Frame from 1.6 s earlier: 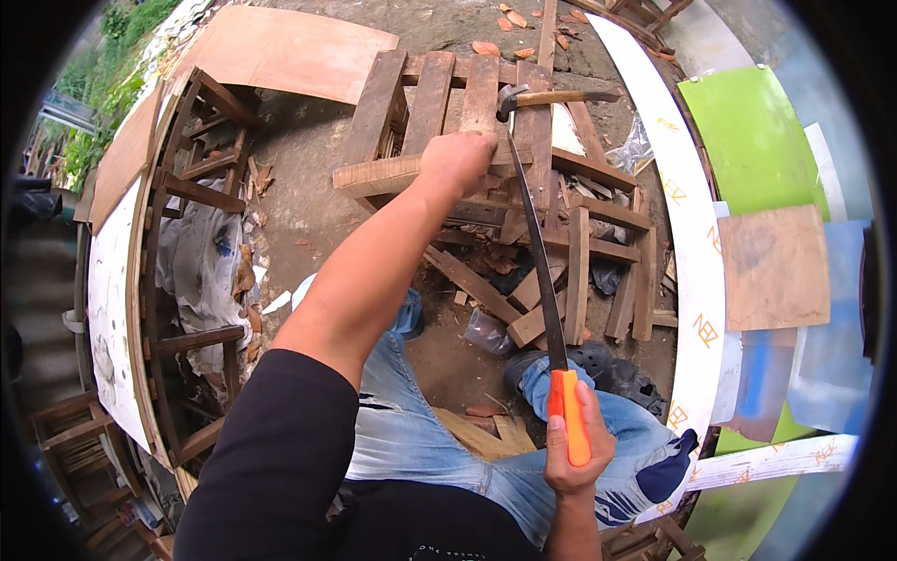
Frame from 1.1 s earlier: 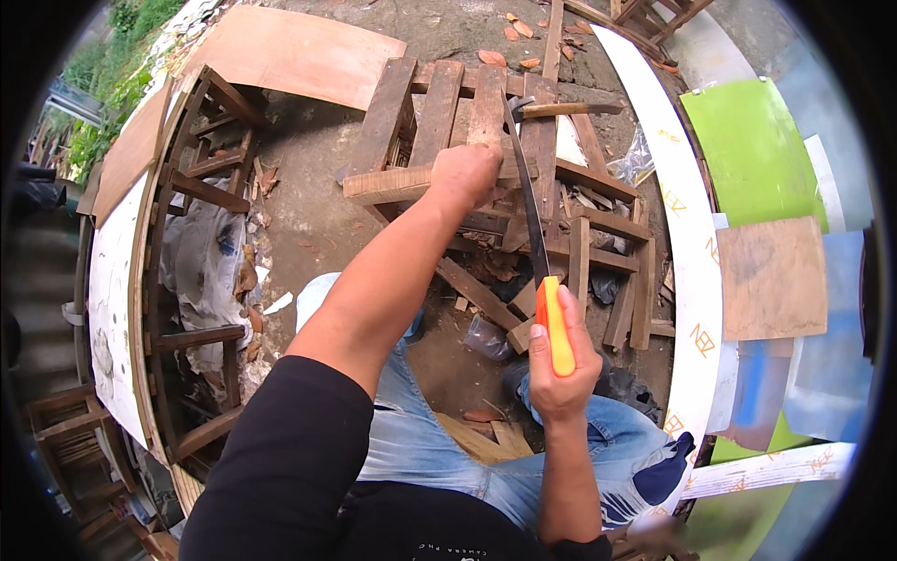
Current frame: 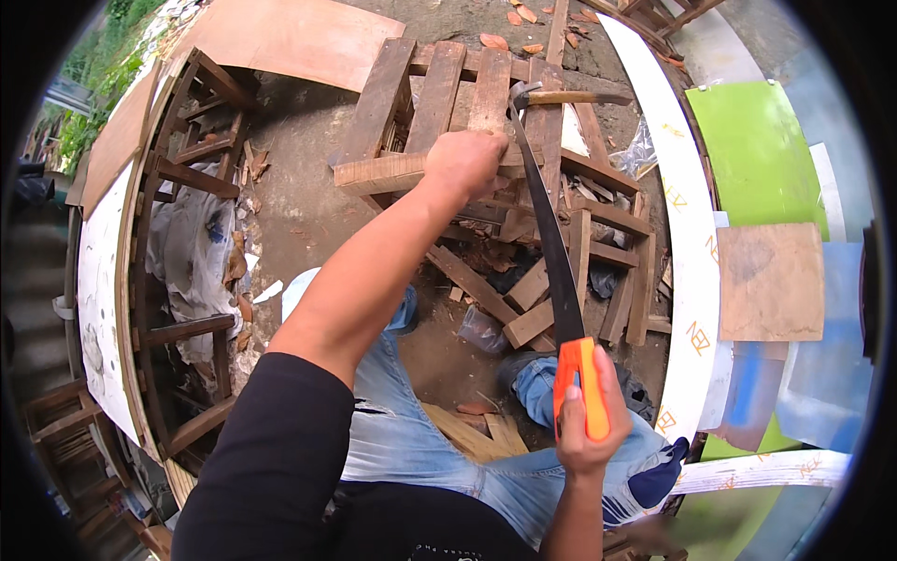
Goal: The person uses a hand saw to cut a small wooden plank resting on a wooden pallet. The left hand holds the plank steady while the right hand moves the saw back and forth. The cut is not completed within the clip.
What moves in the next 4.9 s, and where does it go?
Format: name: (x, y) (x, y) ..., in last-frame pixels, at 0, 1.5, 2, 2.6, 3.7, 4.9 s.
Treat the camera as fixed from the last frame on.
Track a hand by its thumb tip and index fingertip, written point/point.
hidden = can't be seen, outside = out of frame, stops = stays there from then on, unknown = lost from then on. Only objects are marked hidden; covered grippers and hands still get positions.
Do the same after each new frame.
hand saw with orange handle: (561, 280) (562, 262) (552, 271) (553, 258) (549, 231) (549, 292)
small wooden plank: (426, 168) (431, 159) (423, 163) (423, 159) (428, 162) (417, 152)
left hand: (499, 183)/(489, 156) (490, 175)/(492, 135) (495, 145)/(481, 136) (495, 132)/(479, 136) (495, 165)/(490, 128) (490, 169)/(469, 145)
right hand: (566, 386)/(586, 344) (572, 380)/(599, 337) (565, 386)/(591, 344) (565, 364)/(586, 317) (554, 350)/(582, 309) (558, 413)/(584, 372)

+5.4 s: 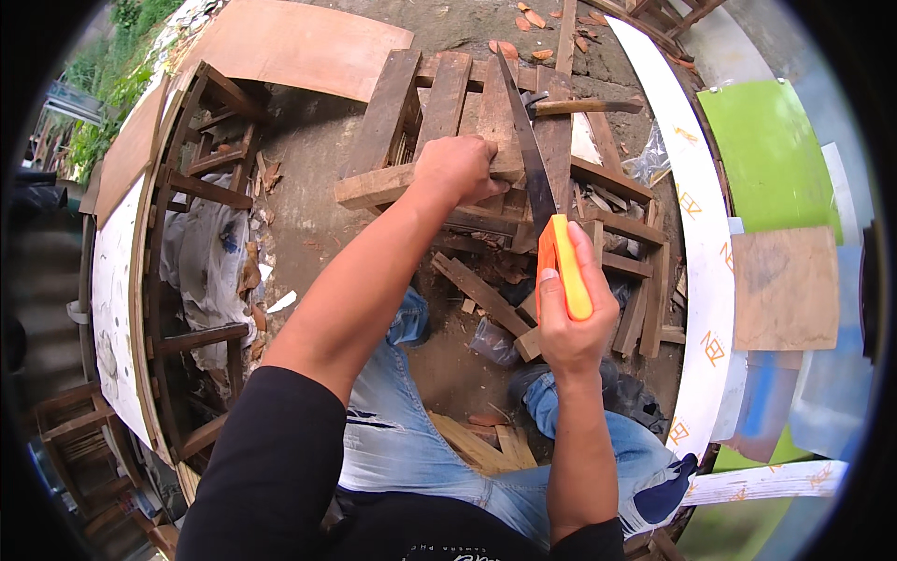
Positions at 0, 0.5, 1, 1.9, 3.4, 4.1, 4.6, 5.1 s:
hand saw with orange handle: (540, 196) (568, 314) (536, 191) (572, 260) (542, 250) (543, 244) (536, 265) (539, 270)
left hand: (502, 186)/(477, 165) (499, 187)/(479, 162) (501, 200)/(487, 176) (494, 206)/(516, 172) (491, 218)/(468, 161) (488, 215)/(468, 163) (469, 205)/(465, 167) (459, 195)/(464, 166)
right hand: (548, 281)/(569, 235) (578, 437)/(604, 398) (541, 274)/(564, 226) (577, 364)/(605, 319) (548, 348)/(571, 306) (564, 343)/(582, 297) (548, 372)/(569, 333) (547, 384)/(571, 344)

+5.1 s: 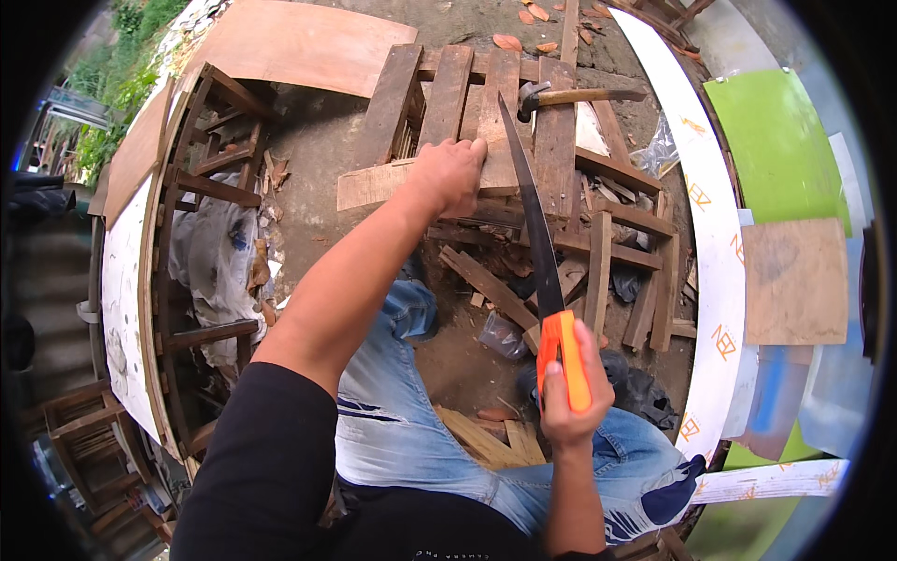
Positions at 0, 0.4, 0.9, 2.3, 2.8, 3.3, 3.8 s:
hand saw with orange handle: (544, 259) (562, 308) (552, 281) (537, 216) (548, 253) (554, 284) (555, 314)
right hand: (554, 376)/(578, 335) (573, 424)/(597, 383) (566, 396)/(588, 353) (559, 316)/(578, 270) (573, 364)/(592, 319) (564, 396)/(585, 354) (563, 427)/(588, 385)

